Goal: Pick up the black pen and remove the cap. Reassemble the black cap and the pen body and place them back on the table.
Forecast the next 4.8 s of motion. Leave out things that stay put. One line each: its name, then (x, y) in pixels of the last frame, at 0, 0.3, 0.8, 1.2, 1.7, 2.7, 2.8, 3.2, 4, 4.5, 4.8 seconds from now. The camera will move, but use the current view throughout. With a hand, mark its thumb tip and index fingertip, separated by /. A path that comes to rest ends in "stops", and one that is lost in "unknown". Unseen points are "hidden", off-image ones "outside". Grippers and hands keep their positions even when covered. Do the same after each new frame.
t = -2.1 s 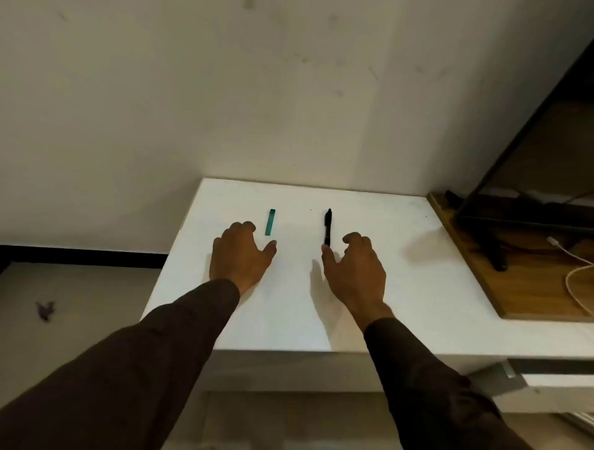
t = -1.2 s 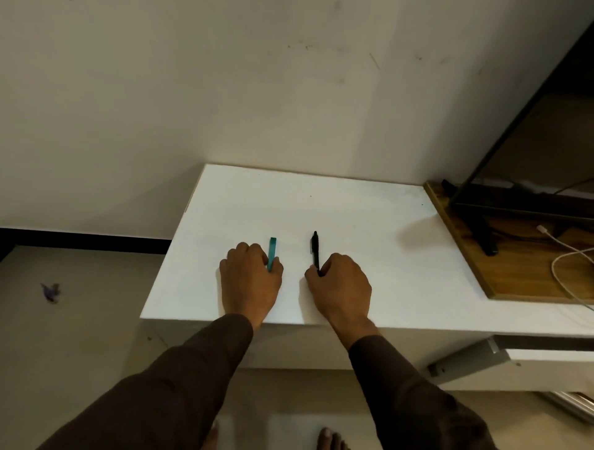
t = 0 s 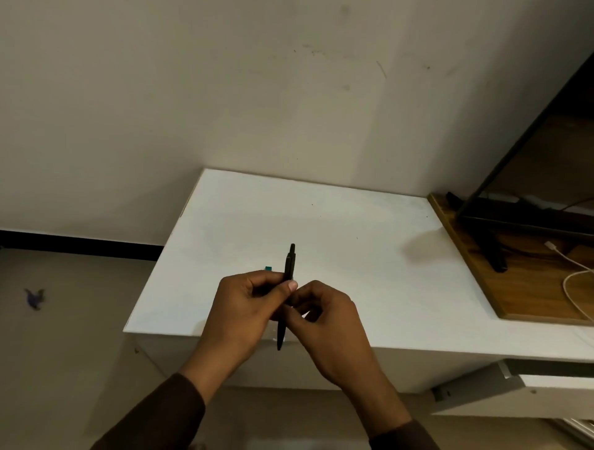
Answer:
black mechanical pencil: (286, 298) (292, 310) (294, 308) (283, 314) (277, 301) (279, 315) (276, 313) (280, 315) (287, 312) (320, 297) (333, 292)
small black pencil cap: (292, 248) (311, 262) (321, 272) hidden hidden hidden hidden hidden (395, 290) stops
tiny gray eraser plug: hidden hidden hidden (303, 267) (292, 255) hidden hidden hidden (384, 296) stops
left hand: (292, 283)/(298, 281) (297, 296)/(306, 290) (299, 299)/(309, 304) (289, 300)/(297, 300) (282, 291)/(289, 289) (287, 301)/(296, 304) (282, 300)/(292, 302) (287, 301)/(296, 302) (287, 299)/(291, 291) (283, 293)/(279, 278) (255, 281)/(251, 287)
right hand: (279, 302)/(285, 307) (313, 266)/(308, 268) (329, 266)/(315, 264) (391, 279)/(390, 278) (403, 273)/(406, 267) (343, 256)/(334, 253) (362, 256)/(353, 252) (391, 290)/(386, 291) (314, 273)/(310, 277) (320, 270)/(319, 271) (334, 265)/(331, 282)

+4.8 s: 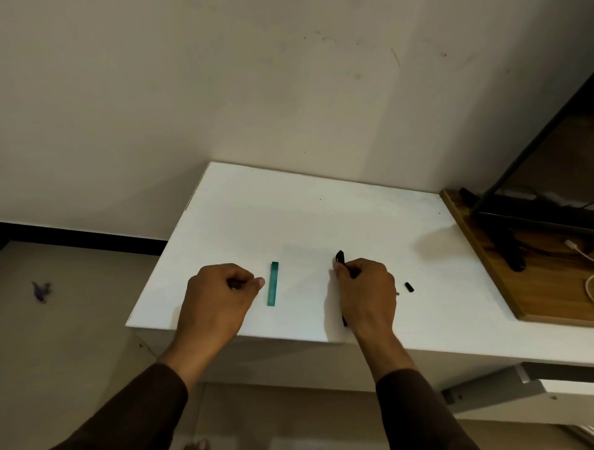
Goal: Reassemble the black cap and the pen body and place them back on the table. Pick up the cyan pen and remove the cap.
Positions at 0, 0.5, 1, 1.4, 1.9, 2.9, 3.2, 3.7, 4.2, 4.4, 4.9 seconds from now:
black mechanical pencil: (342, 289) (336, 258) stops
translucent cyan lead case: (273, 285) (262, 280) (300, 270) (267, 301) (281, 297) (284, 281) (280, 284) (281, 284) (289, 284) (281, 282) (274, 285)
small teal case cap: (275, 264) (273, 264) (308, 245) (277, 267) (231, 276) hidden hidden hidden hidden hidden hidden
left hand: (261, 275)/(257, 282) (277, 283)/(263, 295) (288, 268)/(283, 271) (274, 259)/(279, 263) (230, 268)/(235, 274) (270, 278)/(278, 274) (273, 287)/(282, 282) (276, 286)/(285, 285) (269, 270)/(279, 275) (271, 264)/(280, 269) (270, 256)/(275, 256)
right hand: (343, 261)/(340, 278) (327, 255)/(329, 261) (306, 260)/(299, 260) (283, 274)/(273, 277) (293, 277)/(287, 278) (296, 279)/(286, 265) (298, 278)/(286, 266) (301, 277)/(287, 266) (297, 278)/(290, 268) (296, 278)/(294, 268) (291, 281)/(288, 273)

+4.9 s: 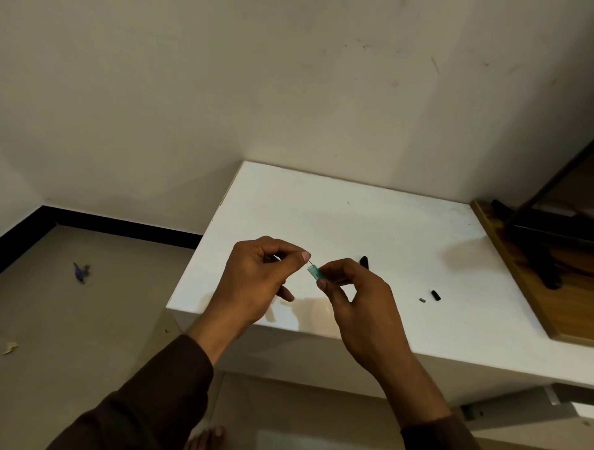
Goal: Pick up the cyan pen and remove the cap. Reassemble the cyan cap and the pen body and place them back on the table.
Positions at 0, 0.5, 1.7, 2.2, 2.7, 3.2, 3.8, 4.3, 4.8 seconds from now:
translucent cyan lead case: (319, 276) (326, 283) (297, 274) (216, 253) (222, 259) (256, 265) (260, 269) (263, 265) (251, 272)
small teal case cap: hidden hidden hidden (255, 269) (248, 269) (267, 242) (275, 253) (280, 248) (270, 258)
thin pencil lead: (311, 263) (295, 251) (294, 297) (221, 272) (227, 277) (255, 290) (254, 294) (246, 281) (233, 273)
left hand: (304, 253)/(310, 253) (284, 239)/(286, 244) (296, 278)/(298, 281) (222, 252)/(223, 256) (229, 256)/(228, 263) (259, 271)/(261, 275) (261, 276)/(262, 280) (250, 262)/(252, 267) (233, 251)/(234, 256)
right hand: (322, 279)/(319, 271) (330, 279)/(329, 274) (305, 258)/(301, 272) (264, 258)/(260, 252) (248, 263)/(253, 264) (275, 241)/(270, 237) (280, 251)/(273, 249) (274, 250)/(271, 263) (265, 256)/(262, 270)

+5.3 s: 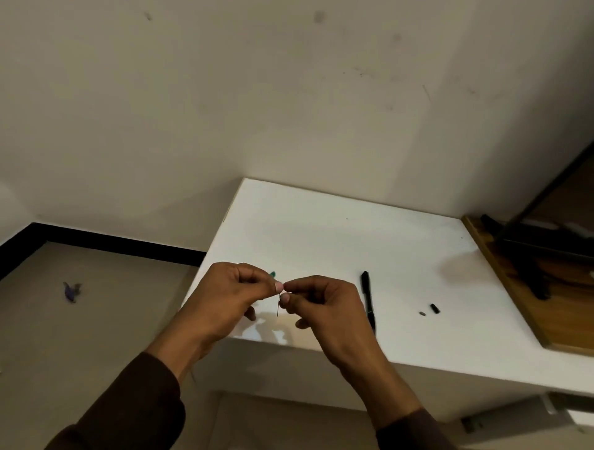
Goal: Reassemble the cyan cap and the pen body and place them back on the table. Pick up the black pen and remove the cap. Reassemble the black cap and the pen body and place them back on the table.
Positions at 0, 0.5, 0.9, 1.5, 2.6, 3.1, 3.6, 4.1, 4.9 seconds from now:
black mechanical pencil: (369, 307) (369, 307) (375, 299) (368, 301) (360, 296) (360, 296) (361, 298) (355, 297) (352, 300)
tiny gray eraser plug: (422, 314) (422, 314) (422, 314) (422, 314) (422, 314) (422, 314) (422, 314) (422, 314) (409, 295)
thin pencil lead: (278, 304) (364, 304) (429, 303) (424, 269) (400, 270) hidden hidden hidden hidden
left hand: (278, 281)/(282, 287) (361, 272)/(356, 291) (381, 293)/(369, 298) (375, 301)/(374, 303) (365, 299)/(365, 294) (364, 298)/(364, 295) (364, 300)/(363, 299) (360, 296)/(360, 302) (357, 298)/(356, 301)
right hand: (284, 294)/(282, 287) (383, 294)/(384, 281) (440, 296)/(446, 292) (443, 268)/(448, 263) (412, 269)/(417, 262) (406, 269)/(406, 267) (398, 275)/(390, 269) (468, 301)/(467, 301) (422, 283)/(417, 281)

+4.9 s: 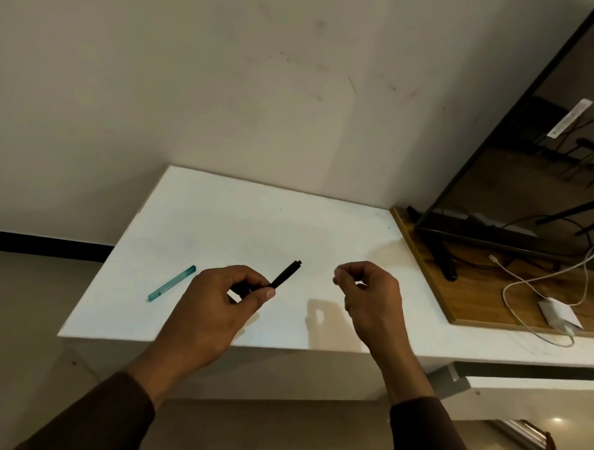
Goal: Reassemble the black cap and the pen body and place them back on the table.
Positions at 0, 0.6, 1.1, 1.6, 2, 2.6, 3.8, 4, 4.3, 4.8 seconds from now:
black mechanical pencil: (265, 291) (268, 287) (268, 287) (267, 288) (266, 288) (267, 290) (258, 279) stops
tiny gray eraser plug: (329, 283) (309, 264) (310, 266) (310, 275) (312, 279) hidden (299, 261) (301, 260) (302, 262) hidden
left hand: (271, 288)/(270, 292) (271, 287)/(273, 292) (271, 287)/(273, 291) (269, 286)/(271, 292) (267, 286)/(272, 293) (265, 288)/(273, 296) (259, 277)/(262, 279) stops
right hand: (342, 270)/(337, 269) (316, 263)/(310, 263) (319, 264)/(314, 266) (318, 272)/(312, 274) (315, 282)/(312, 286) (311, 276)/(312, 295) (322, 256)/(319, 247) (313, 259)/(310, 253) (316, 259)/(313, 252) (311, 260)/(302, 258)

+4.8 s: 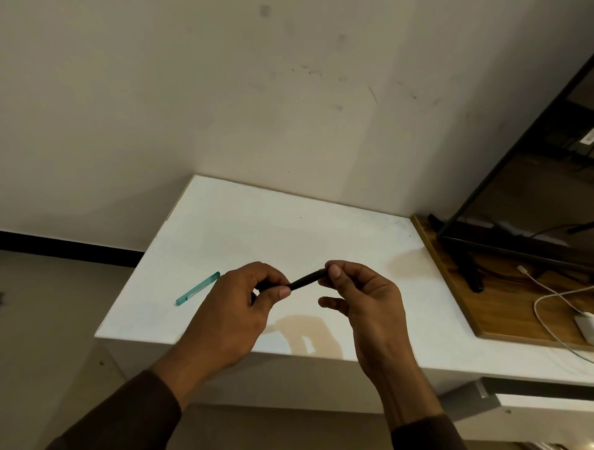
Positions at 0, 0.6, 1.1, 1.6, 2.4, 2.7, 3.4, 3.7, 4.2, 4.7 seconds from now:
black mechanical pencil: (285, 289) (292, 289) (357, 282) (384, 278) (393, 279) (396, 279) stops
small black pencil cap: (327, 271) (327, 273) (395, 251) (433, 264) (443, 266) (448, 266) (449, 260) (451, 258) stops
left hand: (284, 285)/(286, 290) (286, 283)/(291, 296) (277, 274)/(283, 280) (282, 283)/(285, 291) (282, 285)/(285, 295) (285, 287)/(287, 293) (283, 284)/(283, 294) stops
right hand: (335, 268)/(325, 266) (329, 271)/(313, 268) (393, 245)/(374, 261) (430, 257)/(409, 274) (441, 258)/(420, 275) (446, 257)/(424, 277) (446, 252)/(424, 276) (451, 249)/(426, 274) stops

